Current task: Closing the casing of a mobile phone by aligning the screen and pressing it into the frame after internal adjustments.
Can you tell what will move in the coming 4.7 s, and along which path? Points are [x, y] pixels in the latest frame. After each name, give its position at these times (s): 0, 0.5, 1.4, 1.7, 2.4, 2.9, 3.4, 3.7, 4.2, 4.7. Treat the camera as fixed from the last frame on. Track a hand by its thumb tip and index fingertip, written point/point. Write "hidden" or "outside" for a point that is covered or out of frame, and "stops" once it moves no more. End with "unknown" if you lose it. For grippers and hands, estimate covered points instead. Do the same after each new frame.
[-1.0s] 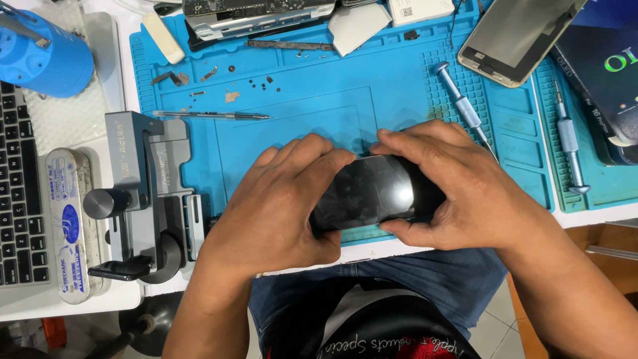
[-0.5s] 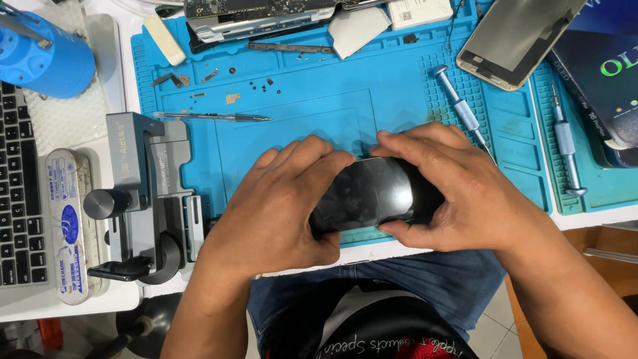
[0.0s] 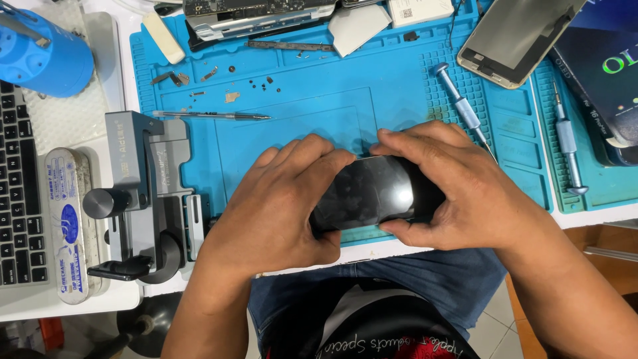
left hand: [331, 237]/[349, 157] [331, 237]/[349, 157] [330, 238]/[349, 158] [331, 239]/[348, 158] [331, 239]/[349, 157] [331, 238]/[349, 158] [332, 234]/[350, 147] [332, 229]/[356, 134] [351, 229]/[355, 135] [352, 226]/[350, 138]

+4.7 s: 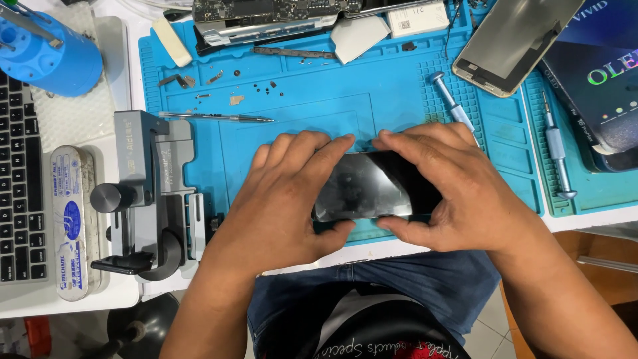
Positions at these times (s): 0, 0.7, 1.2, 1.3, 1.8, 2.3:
right hand: [378, 222]/[384, 139] [379, 229]/[383, 139] [385, 235]/[390, 139] [389, 234]/[401, 143] [443, 261]/[463, 216] [448, 249]/[468, 207]

